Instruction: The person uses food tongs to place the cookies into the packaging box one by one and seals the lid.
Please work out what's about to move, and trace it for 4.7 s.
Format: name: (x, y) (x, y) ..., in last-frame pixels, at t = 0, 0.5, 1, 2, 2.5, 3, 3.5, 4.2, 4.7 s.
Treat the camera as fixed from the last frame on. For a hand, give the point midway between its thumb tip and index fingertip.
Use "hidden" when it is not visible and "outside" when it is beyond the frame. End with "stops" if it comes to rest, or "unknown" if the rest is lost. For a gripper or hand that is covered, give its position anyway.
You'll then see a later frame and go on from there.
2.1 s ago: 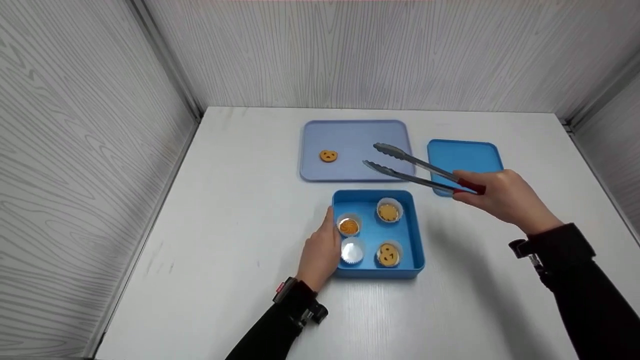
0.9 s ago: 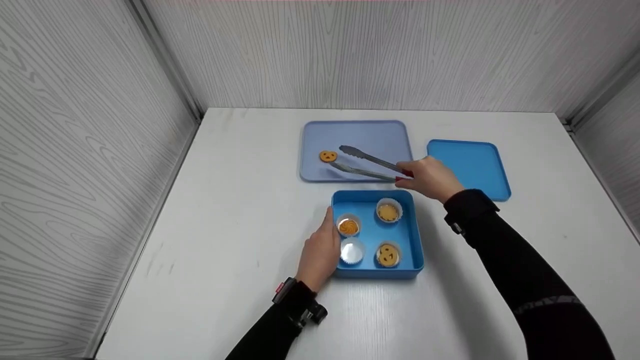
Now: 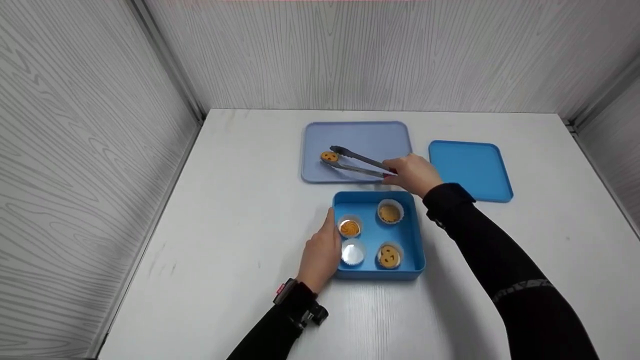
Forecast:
metal tongs with red handles: (377, 169) (381, 167) (387, 168) (419, 176) (427, 181) (435, 198) (440, 223) (430, 246) (425, 243)
bear-shaped cookie: (330, 157) (337, 155) (341, 154) (362, 156) (365, 160) (366, 181) (364, 217) (355, 250) (356, 248)
right hand: (380, 175) (385, 172) (390, 170) (428, 179) (442, 186) (451, 202) (457, 223) (443, 243) (439, 241)

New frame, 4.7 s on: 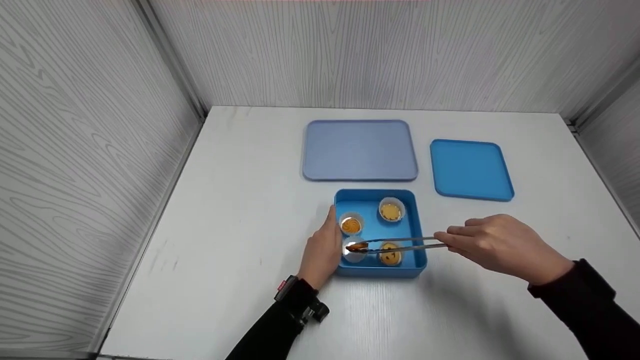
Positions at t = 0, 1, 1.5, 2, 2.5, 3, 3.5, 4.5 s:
metal tongs with red handles: (426, 242) (436, 239) (447, 234) (473, 218) (492, 205) (493, 219) (483, 228) (464, 242)
right hand: (440, 240) (444, 236) (458, 231) (483, 219) (506, 211) (506, 230) (491, 239) (471, 256)

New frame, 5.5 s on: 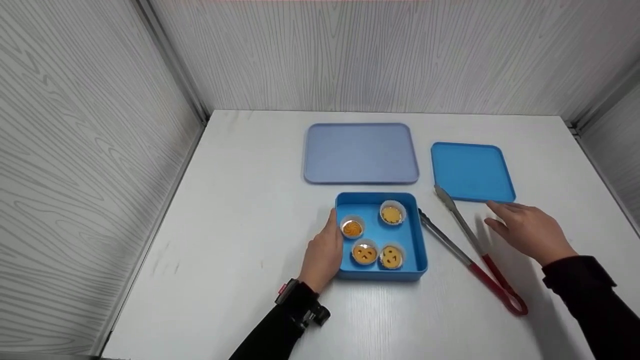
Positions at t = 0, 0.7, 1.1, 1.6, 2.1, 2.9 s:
blue square box lid: (473, 172) (473, 172) (475, 174) (482, 181) (489, 176) (483, 153)
right hand: (482, 210) (478, 202) (483, 201) (495, 208) (507, 192) (510, 155)

